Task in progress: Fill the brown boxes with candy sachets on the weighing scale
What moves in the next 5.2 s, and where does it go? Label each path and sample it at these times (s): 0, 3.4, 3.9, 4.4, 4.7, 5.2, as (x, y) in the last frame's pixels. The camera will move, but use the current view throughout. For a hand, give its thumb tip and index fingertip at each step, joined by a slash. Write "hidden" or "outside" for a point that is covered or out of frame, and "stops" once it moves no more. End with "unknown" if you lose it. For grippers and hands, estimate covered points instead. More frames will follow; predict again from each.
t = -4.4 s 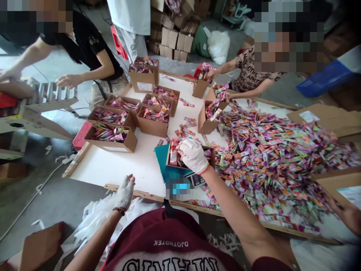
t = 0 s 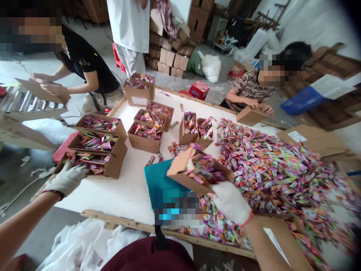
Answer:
brown box of sachets: hidden (91, 159) (99, 146) (109, 126) stops
brown box of sachets: (197, 170) (79, 183) (90, 164) (102, 142) stops
handful of candy sachets: hidden hidden hidden (176, 178) (180, 179) (240, 194)
right hand: (211, 193)/(212, 195) (195, 198)/(194, 194) (203, 183)/(215, 164) (176, 184)/(174, 172) (181, 184)/(176, 176) (249, 202)/(247, 196)

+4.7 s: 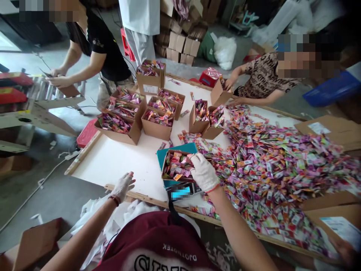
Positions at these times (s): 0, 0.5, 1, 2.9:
handful of candy sachets: (191, 160) (250, 173) (226, 163) hidden
left hand: (134, 171)/(134, 173) (146, 174)/(144, 175) (140, 175)/(139, 175) (148, 154)/(147, 150)
right hand: (192, 165)/(187, 158) (259, 179)/(257, 175) (218, 161)/(220, 148) unknown

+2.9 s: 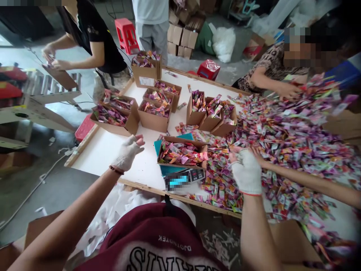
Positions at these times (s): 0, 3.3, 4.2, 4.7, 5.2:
brown box of sachets: (182, 153) (108, 120) (109, 125) stops
brown box of sachets: (196, 108) (186, 151) stops
left hand: (143, 140)/(142, 138) (111, 123)/(114, 133) (144, 145)/(147, 147) (144, 157)/(143, 157) (152, 158)/(151, 158)

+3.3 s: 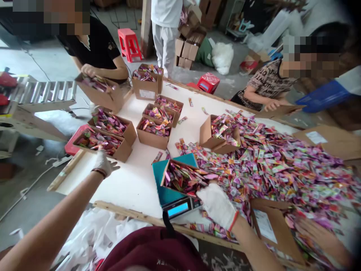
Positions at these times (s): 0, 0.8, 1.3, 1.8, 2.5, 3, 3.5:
brown box of sachets: (189, 181) (188, 189) (189, 186) stops
left hand: (105, 146)/(109, 154) (143, 180)/(145, 177) (141, 193)/(141, 187) (151, 194)/(149, 189) (137, 197)/(135, 191) (166, 172)/(163, 166) (180, 173)/(174, 165)
right hand: (202, 198)/(200, 201) (205, 207)/(212, 182) (222, 203)/(218, 199) (236, 213)/(232, 209) (216, 219)/(213, 217) (214, 228)/(209, 222) (228, 212)/(226, 212)

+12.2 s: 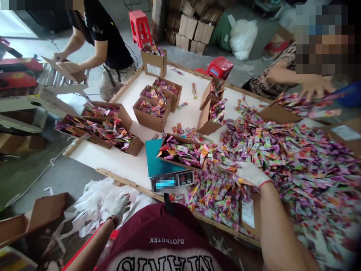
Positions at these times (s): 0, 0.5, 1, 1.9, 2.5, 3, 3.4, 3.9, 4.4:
handful of candy sachets: (230, 167) (221, 166) hidden hidden hidden hidden hidden hidden hidden
few candy sachets: hidden hidden hidden hidden (178, 159) (219, 159) (225, 172) hidden hidden
left hand: (130, 195)/(129, 194) (127, 198)/(127, 198) (127, 174)/(127, 174) (139, 165)/(138, 163) (134, 173)/(134, 171) (152, 150)/(154, 140) (163, 147)/(166, 139) (171, 151)/(172, 150) (166, 144)/(171, 144)
right hand: (235, 167)/(231, 168) (212, 160)/(206, 153) unknown

